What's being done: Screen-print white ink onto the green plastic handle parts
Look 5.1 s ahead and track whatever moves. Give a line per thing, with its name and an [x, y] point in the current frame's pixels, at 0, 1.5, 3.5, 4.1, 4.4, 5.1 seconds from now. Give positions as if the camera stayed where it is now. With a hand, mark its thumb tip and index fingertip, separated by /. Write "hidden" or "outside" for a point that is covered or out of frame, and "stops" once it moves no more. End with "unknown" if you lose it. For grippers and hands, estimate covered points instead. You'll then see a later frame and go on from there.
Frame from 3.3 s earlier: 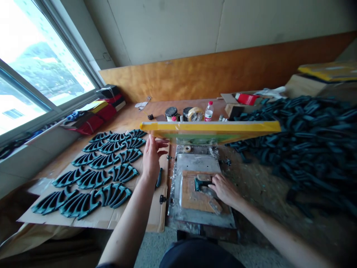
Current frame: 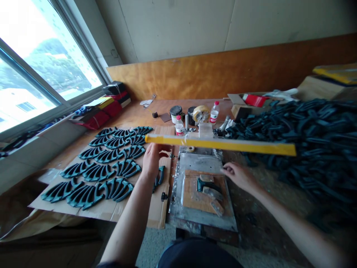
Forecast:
green mesh printing screen with yellow-taped frame: [215, 146] [222, 134] [222, 134] [200, 187] [197, 187] [197, 189]
small ink-covered squeegee: [206, 131] [206, 131] [206, 131] [206, 131] [202, 178] [206, 175]
bunch of green plastic handles: [160, 176] [154, 176] [161, 130] stops
green plastic handle: [208, 185] [139, 191] hidden hidden hidden hidden
left hand: [154, 137]/[166, 142] [157, 182]/[150, 182] [162, 136]/[165, 138] [169, 174]/[169, 169] [171, 181]/[169, 175] [172, 180]/[170, 175]

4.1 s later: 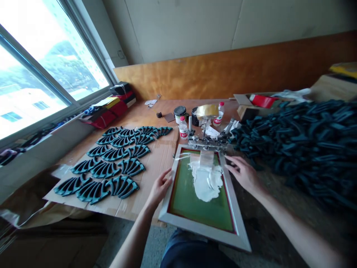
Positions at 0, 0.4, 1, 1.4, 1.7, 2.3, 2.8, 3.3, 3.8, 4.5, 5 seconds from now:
green mesh printing screen with yellow-taped frame: [202, 190] [199, 189] [199, 191] [208, 167] [216, 135] [218, 134] [218, 134] [204, 184] [196, 187] [197, 188] [217, 137]
small ink-covered squeegee: [206, 159] [204, 180] [209, 178] [208, 143] [208, 143] [208, 143] [208, 143] [208, 143] [207, 191] [207, 161] hidden
green plastic handle: hidden hidden hidden hidden [208, 186] [164, 174] [162, 179] stops
green plastic handle: hidden hidden hidden hidden hidden hidden [224, 180] hidden hidden hidden [208, 185]
left hand: [172, 175]/[172, 170] [174, 182]/[171, 175] [175, 181]/[173, 175] [159, 149]/[171, 153] [166, 143]/[173, 146] [165, 185]/[166, 182] [165, 156]/[168, 160] [166, 166]/[172, 169] [174, 184]/[173, 177] [172, 179]/[172, 173] [166, 140]/[173, 143]
right hand: [226, 166]/[223, 158] [212, 182]/[208, 185] [209, 183]/[204, 178] [229, 160]/[230, 158] [212, 185]/[215, 187] [295, 187]/[291, 191] [230, 187]/[220, 180] [231, 178]/[230, 177] [213, 191]/[208, 195] [208, 163]/[203, 151] [215, 187]/[220, 189]

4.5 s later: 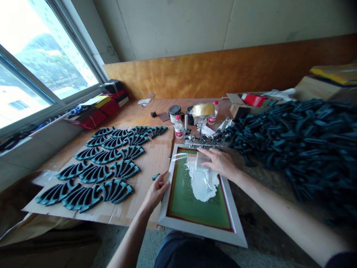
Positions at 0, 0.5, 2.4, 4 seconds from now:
green mesh printing screen with yellow-taped frame: [199, 190] [219, 134] [203, 185] [218, 140]
small ink-covered squeegee: [204, 159] hidden [204, 152] [204, 152]
green plastic handle: hidden [206, 185] hidden [154, 185]
left hand: [169, 180]/[168, 173] [162, 140]/[169, 142] [161, 172]/[168, 175] [157, 134]/[165, 139]
right hand: [205, 161]/[200, 150] [212, 185]/[216, 187] [227, 174]/[227, 170] [213, 180]/[218, 180]

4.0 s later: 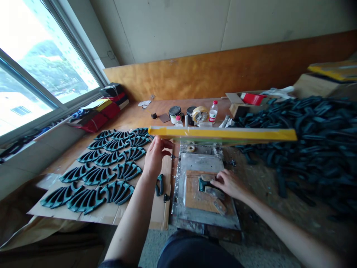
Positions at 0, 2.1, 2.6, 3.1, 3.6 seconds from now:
green mesh printing screen with yellow-taped frame: [218, 137] [218, 129] [218, 129] [205, 184] [200, 186]
small ink-covered squeegee: [205, 151] [205, 151] [205, 151] [205, 151] [206, 188]
green plastic handle: [207, 185] [149, 189] stops
green plastic handle: hidden [299, 187] [216, 181] hidden hidden
left hand: [159, 135]/[167, 139] [153, 187]/[154, 200] [157, 157]/[160, 161] [165, 170]/[170, 172] [173, 186]/[170, 179]
right hand: [215, 179]/[220, 179] [302, 190]/[301, 187] [221, 182]/[212, 177] [230, 166]/[223, 163] [213, 188]/[208, 191]

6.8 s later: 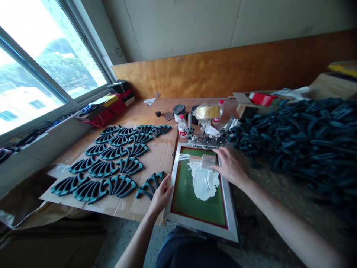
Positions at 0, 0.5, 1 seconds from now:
small ink-covered squeegee: [208, 162] [213, 185] [207, 161]
right hand: [215, 163]/[214, 154] [214, 191]/[210, 195] [207, 164]/[203, 151]

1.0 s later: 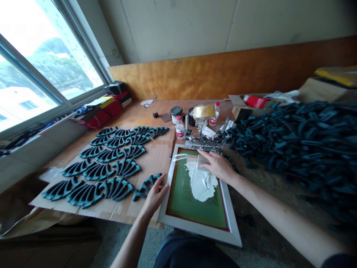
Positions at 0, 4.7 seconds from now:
green mesh printing screen with yellow-taped frame: [197, 191] [203, 183]
small ink-covered squeegee: [204, 162] [206, 130]
left hand: [168, 183]/[166, 175] [165, 160]/[170, 163]

